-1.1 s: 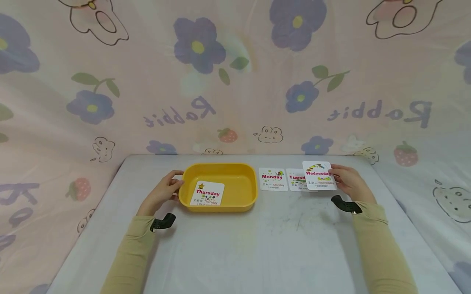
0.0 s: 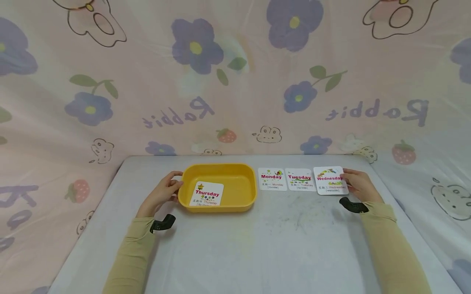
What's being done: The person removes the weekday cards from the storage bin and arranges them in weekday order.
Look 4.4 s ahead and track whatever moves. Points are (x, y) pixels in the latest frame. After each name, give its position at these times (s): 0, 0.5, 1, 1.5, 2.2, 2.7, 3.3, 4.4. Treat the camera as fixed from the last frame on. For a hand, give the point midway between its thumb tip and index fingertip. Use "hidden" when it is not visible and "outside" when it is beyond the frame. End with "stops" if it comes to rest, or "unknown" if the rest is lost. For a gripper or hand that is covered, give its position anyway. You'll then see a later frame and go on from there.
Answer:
right hand: (346, 172) (347, 173) (347, 174) (345, 175) (345, 175) (344, 176) (345, 175) (296, 158)

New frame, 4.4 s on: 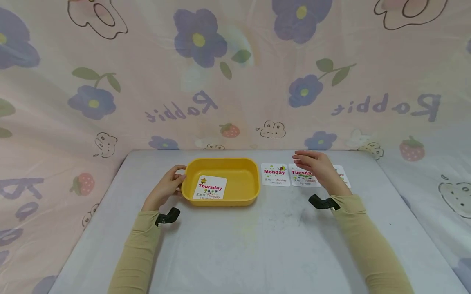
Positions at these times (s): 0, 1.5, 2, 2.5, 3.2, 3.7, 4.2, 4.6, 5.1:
right hand: (300, 154) (231, 169) (230, 171) (229, 171) (225, 174) stops

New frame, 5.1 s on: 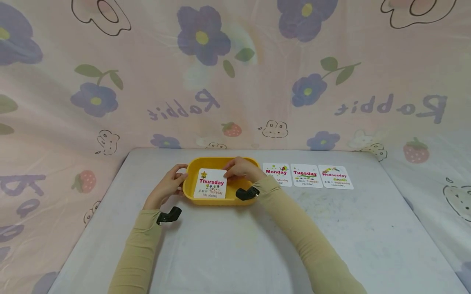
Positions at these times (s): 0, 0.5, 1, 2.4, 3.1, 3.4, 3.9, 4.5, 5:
Thursday card: (211, 184) (214, 180) (222, 174) (270, 184) (285, 195) (285, 199) stops
right hand: (225, 175) (229, 170) (235, 163) (284, 171) (297, 182) (296, 188) (294, 191) stops

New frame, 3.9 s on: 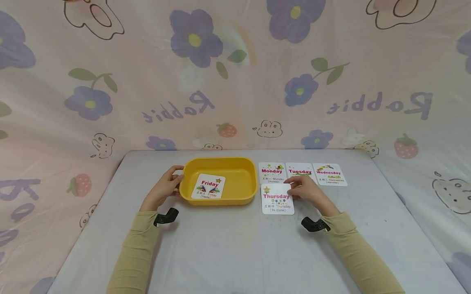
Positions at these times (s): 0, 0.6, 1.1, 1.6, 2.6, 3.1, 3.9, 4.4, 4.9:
right hand: (289, 189) (290, 191) (291, 192) (289, 180) (239, 167) (228, 166) (225, 171) (225, 172) (224, 176)

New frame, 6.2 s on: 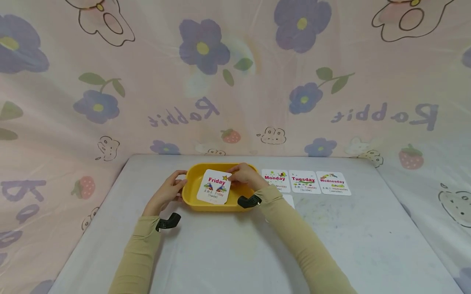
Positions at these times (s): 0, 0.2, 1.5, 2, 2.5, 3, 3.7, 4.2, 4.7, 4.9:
Friday card: (214, 187) (218, 183) (228, 179) (240, 179) (256, 185) (276, 194) (300, 206) (310, 210) stops
right hand: (229, 178) (232, 175) (241, 167) (253, 165) (270, 169) (289, 179) (312, 191) (323, 197) (327, 200) (327, 201)

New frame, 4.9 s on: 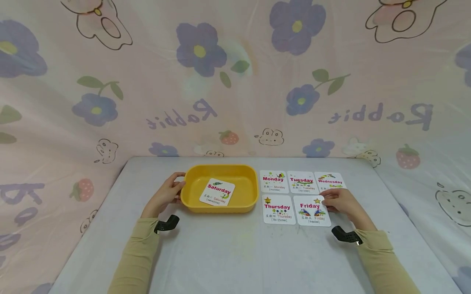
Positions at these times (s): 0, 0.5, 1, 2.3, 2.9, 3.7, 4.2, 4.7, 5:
right hand: (325, 201) (326, 201) (326, 201) (289, 176) (249, 175) (235, 178) (234, 180) (229, 181) (227, 183)

